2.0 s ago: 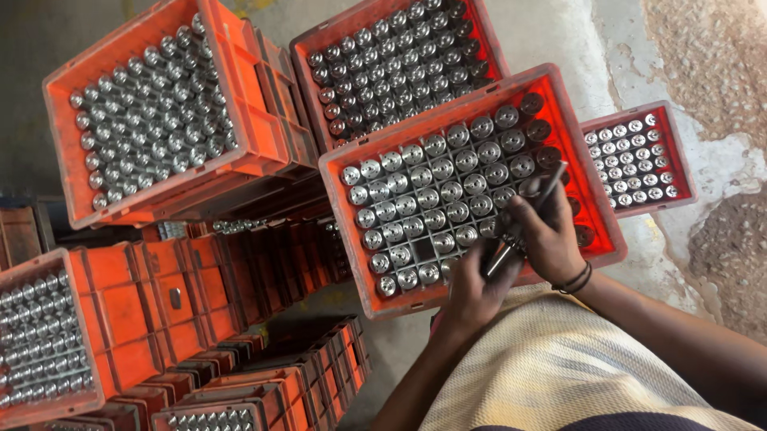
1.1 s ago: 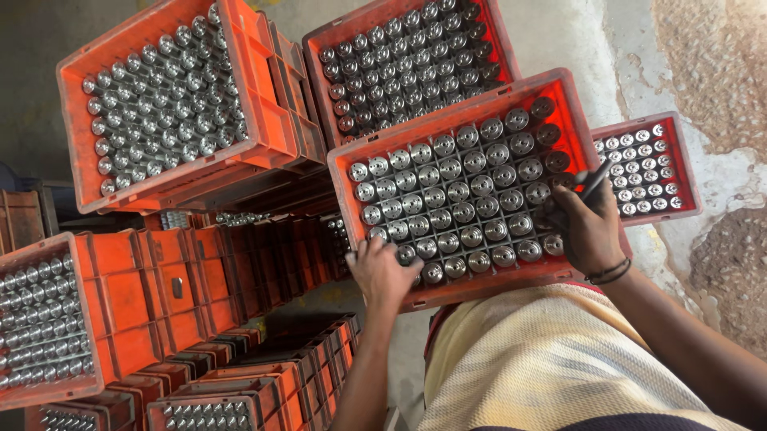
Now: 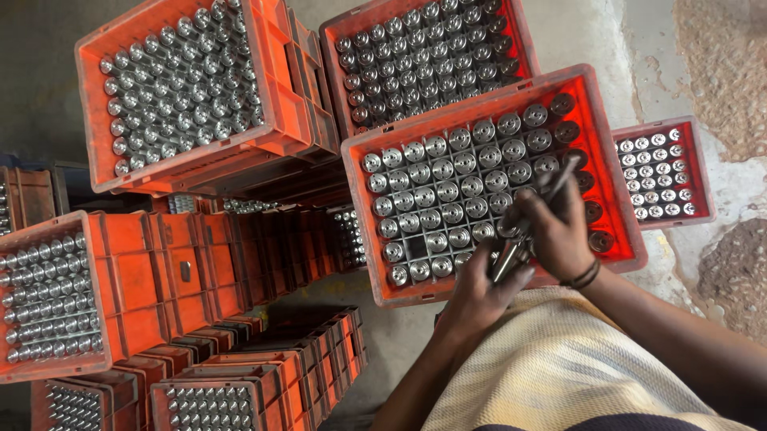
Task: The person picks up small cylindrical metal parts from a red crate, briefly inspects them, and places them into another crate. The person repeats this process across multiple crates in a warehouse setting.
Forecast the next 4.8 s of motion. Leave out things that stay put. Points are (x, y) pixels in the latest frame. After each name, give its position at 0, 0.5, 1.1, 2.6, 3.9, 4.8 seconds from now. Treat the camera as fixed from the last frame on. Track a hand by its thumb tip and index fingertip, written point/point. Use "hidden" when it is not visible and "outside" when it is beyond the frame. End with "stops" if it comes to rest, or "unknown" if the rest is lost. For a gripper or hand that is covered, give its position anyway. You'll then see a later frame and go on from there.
dark metal rod tool: (558, 182) (595, 187) (553, 188) (578, 176) (600, 174) (679, 143)
shiny metal cylinder: (507, 260) (414, 246) stops
shiny metal cylinder: (393, 251) (392, 252) (475, 264) (394, 252) stops
shiny metal cylinder: (387, 227) (387, 227) (387, 227) (440, 244) (396, 219) (396, 219)
left hand: (526, 271)/(514, 249) (405, 263)/(385, 245) (489, 270)/(482, 253) (455, 253)/(454, 241) (414, 231)/(393, 217) (415, 244)/(387, 227)
right hand: (530, 194)/(545, 184) (561, 196)/(576, 190) (520, 203)/(535, 194) (544, 186)/(559, 178) (567, 182)/(581, 177) (638, 146)/(657, 146)

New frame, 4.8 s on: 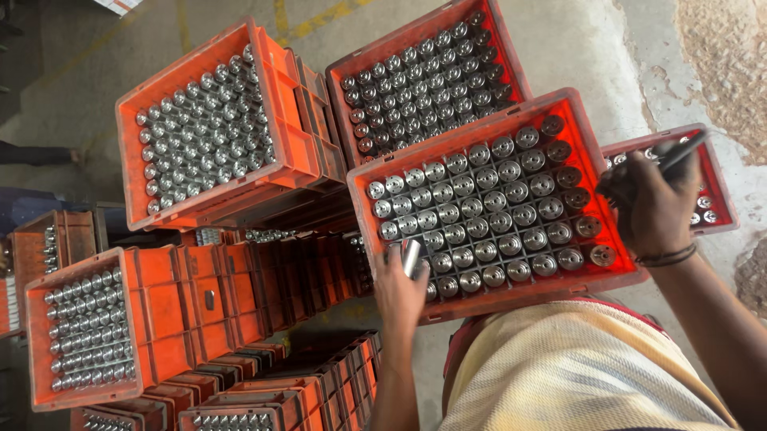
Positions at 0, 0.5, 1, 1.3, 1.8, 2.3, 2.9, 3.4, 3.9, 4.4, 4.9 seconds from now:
dark metal rod tool: (674, 156) (611, 194) (564, 205) (660, 158) (613, 193) (583, 197) (648, 206) (644, 183) (605, 182) (669, 158) (650, 162)
shiny metal cylinder: (433, 241) (419, 243) (521, 272) (445, 257) (440, 249) (435, 239) stops
shiny metal cylinder: (454, 235) (454, 235) (454, 235) (454, 235) (453, 234) (528, 255) (458, 242) (458, 238) stops
shiny metal cylinder: (477, 229) (477, 229) (477, 229) (477, 229) (477, 229) (477, 229) (477, 229) (473, 226) (562, 250) (469, 233) (475, 230)
left hand: (424, 266)/(396, 250) (442, 241)/(421, 227) (533, 260)/(538, 259) (463, 261)/(442, 248) (466, 242)/(441, 230) (547, 261)/(545, 258) (466, 247)/(456, 229) (463, 228)/(463, 212) (584, 256)/(572, 245) (485, 242)/(466, 227) (498, 220)/(504, 211)
right hand: (633, 160)/(652, 159) (576, 198)/(592, 191) (532, 216)/(547, 208) (617, 161)/(635, 156) (579, 199)/(595, 190) (548, 209)/(562, 204) (612, 208)/(628, 204) (607, 190)/(623, 184) (575, 195)/(590, 186) (630, 167)/(648, 157) (613, 171)/(631, 162)

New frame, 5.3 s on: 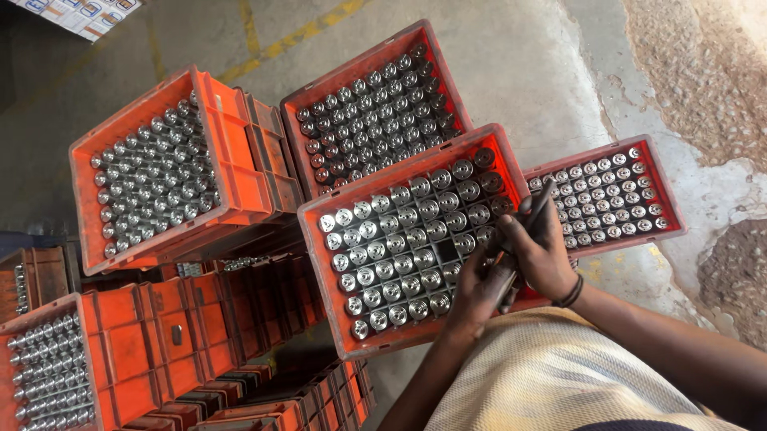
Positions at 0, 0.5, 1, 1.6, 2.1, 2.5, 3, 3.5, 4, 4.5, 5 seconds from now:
dark metal rod tool: (538, 207) (611, 188) (596, 197) (591, 199) (565, 200) (631, 169) (606, 196) (577, 198) (649, 168) (614, 195) (592, 190)
shiny metal cylinder: (501, 273) (447, 247) hidden hidden (448, 251) (448, 251) (448, 251) (448, 251) (448, 251) hidden hidden
shiny metal cylinder: (465, 244) (465, 244) (465, 244) (464, 242) (515, 269) (490, 275) (464, 262) (442, 250) stops
shiny metal cylinder: (487, 236) (487, 236) (487, 236) (487, 236) (487, 236) (487, 236) (485, 237) (512, 261) (491, 257) (487, 248) (481, 234)
shiny metal cylinder: hidden (508, 227) (508, 227) (508, 227) (508, 227) (508, 227) (508, 227) (508, 227) (508, 227) (507, 230) (519, 257)
left hand: (511, 261)/(514, 252) (454, 266)/(435, 240) (473, 261)/(444, 237) (477, 250)/(453, 237) (527, 271)/(514, 254) (509, 279)/(496, 263) (498, 248)/(468, 233) (524, 269)/(518, 253) (501, 266)/(476, 241) (511, 237)/(495, 238) (536, 263)/(528, 248)
right hand: (505, 220)/(521, 209) (577, 190)/(594, 181) (563, 204)/(578, 196) (560, 205)/(575, 198) (533, 209)/(550, 202) (592, 172)/(610, 165) (573, 201)/(588, 194) (549, 202)/(562, 195) (604, 170)/(625, 163) (579, 199)/(597, 191) (558, 200)/(573, 190)

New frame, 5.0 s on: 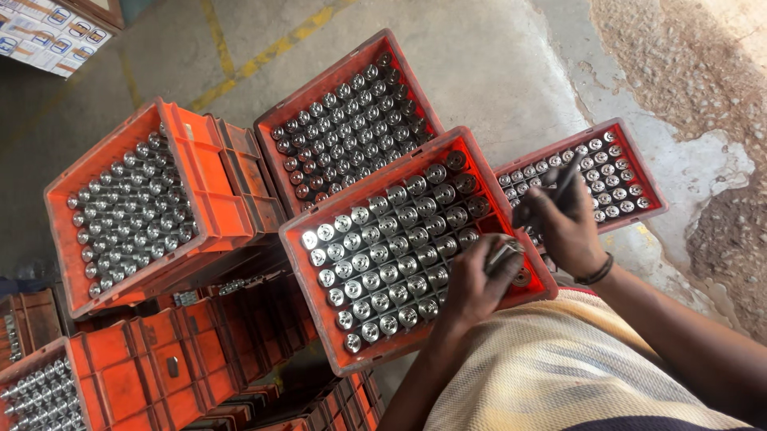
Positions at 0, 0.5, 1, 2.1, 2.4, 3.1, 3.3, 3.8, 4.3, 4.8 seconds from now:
dark metal rod tool: (563, 182) (616, 153) (587, 182) (632, 163) (639, 167) (583, 184) (562, 186) (622, 155) (586, 179) (543, 191)
shiny metal cylinder: (501, 255) (487, 254) hidden (491, 229) (491, 229) (491, 229) (491, 229) (491, 229) (491, 229) hidden
shiny metal cylinder: (477, 206) (477, 206) (478, 207) (508, 259) (479, 214) (478, 206) (478, 206) (478, 206) hidden hidden
shiny metal cylinder: (455, 217) (455, 217) (455, 217) (455, 217) (464, 225) (487, 244) (512, 254) (460, 236) (468, 210) (468, 210)
shiny metal cylinder: hidden hidden hidden (435, 225) (435, 225) (435, 225) (435, 225) (431, 227) (427, 229) (498, 257)
left hand: (517, 260)/(509, 244) (504, 257)/(488, 244) (488, 215)/(466, 214) (526, 263)/(510, 239) (478, 230)/(464, 210) (496, 249)/(495, 240) (516, 251)/(519, 250) (481, 245)/(453, 224) (442, 232)/(422, 224) (518, 265)/(508, 245)
right hand: (532, 194)/(546, 184) (574, 161)/(591, 152) (556, 191)/(572, 180) (595, 159)/(612, 154) (613, 166)/(627, 159) (550, 188)/(571, 174) (528, 197)/(546, 185) (584, 162)/(600, 151) (556, 190)/(572, 178) (516, 203)/(531, 190)

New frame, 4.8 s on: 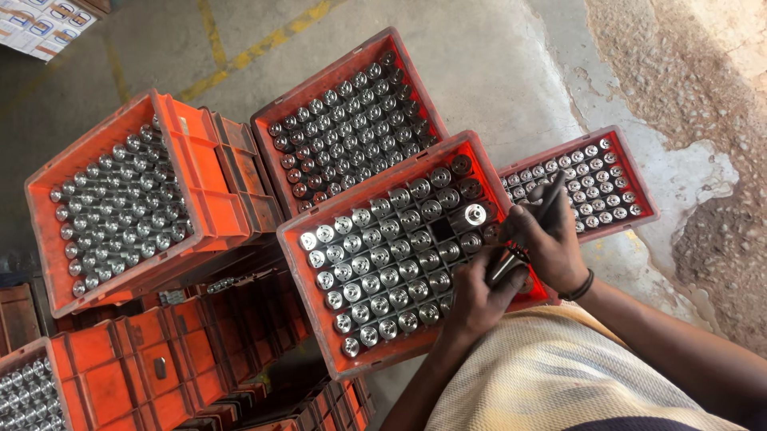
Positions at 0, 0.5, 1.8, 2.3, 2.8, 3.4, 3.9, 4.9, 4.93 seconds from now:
dark metal rod tool: (548, 199) (640, 146) (552, 183) (541, 195) (523, 199) (502, 204) (514, 203) (541, 193) (539, 194)
shiny metal cylinder: (505, 265) (451, 259) (445, 235) stops
shiny metal cylinder: (421, 239) (421, 239) (480, 282) (413, 247) (421, 240) stops
shiny metal cylinder: (400, 248) (400, 248) (400, 248) (400, 249) (399, 250) (392, 253) (483, 287) (401, 248) (401, 248)
left hand: (521, 272)/(511, 251) (471, 265)/(452, 246) (497, 280)/(484, 265) (419, 252)/(401, 242) (418, 246)/(407, 250) (403, 257)/(384, 247) (481, 269)/(487, 264) (405, 265)/(377, 249) (403, 265)/(376, 251)
right hand: (520, 210)/(536, 197) (596, 148)/(616, 142) (523, 186)/(538, 177) (515, 209)/(527, 198) (464, 257)/(474, 214) (472, 223)/(490, 204) (486, 215)/(502, 203) (513, 205)/(527, 192) (511, 205)/(525, 192)

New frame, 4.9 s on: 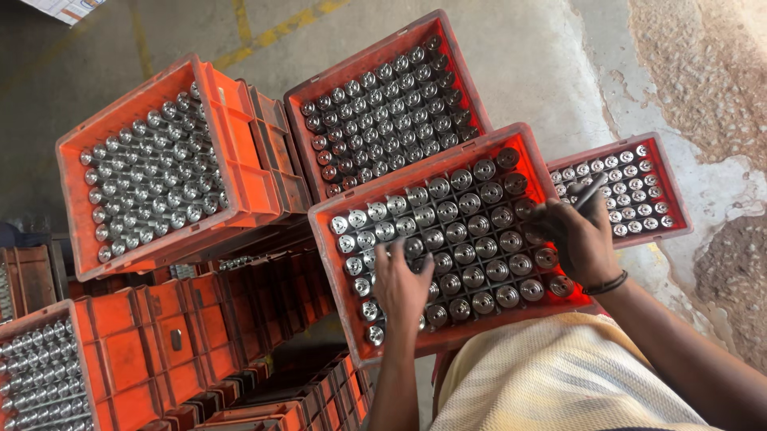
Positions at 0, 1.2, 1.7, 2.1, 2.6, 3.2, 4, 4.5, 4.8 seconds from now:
dark metal rod tool: (586, 195) (566, 198) (601, 185) (576, 194) (528, 207) (583, 188) (534, 208) (616, 164) (596, 184)
shiny metal cylinder: (413, 248) (489, 286) (412, 247) stops
shiny metal cylinder: (392, 253) (392, 253) (392, 253) (369, 258) (501, 293) (394, 253) stops
shiny metal cylinder: (372, 259) (372, 259) (372, 259) (372, 259) (372, 259) (374, 262) (495, 276) (373, 268) (368, 268)
left hand: (430, 258)/(403, 241) (503, 297)/(495, 277) (408, 264)/(387, 245) (378, 267)/(369, 256) (499, 268)/(508, 256) (391, 270)/(369, 256) (507, 271)/(513, 260) (386, 275)/(361, 262) (377, 280)/(354, 269)
right hand: (555, 205)/(569, 192) (536, 192)/(551, 186) (577, 187)/(584, 180) (546, 199)/(559, 186) (500, 222)/(513, 210) (553, 198)/(567, 189) (504, 223)/(518, 211) (583, 174)/(596, 169) (563, 196)/(576, 189)

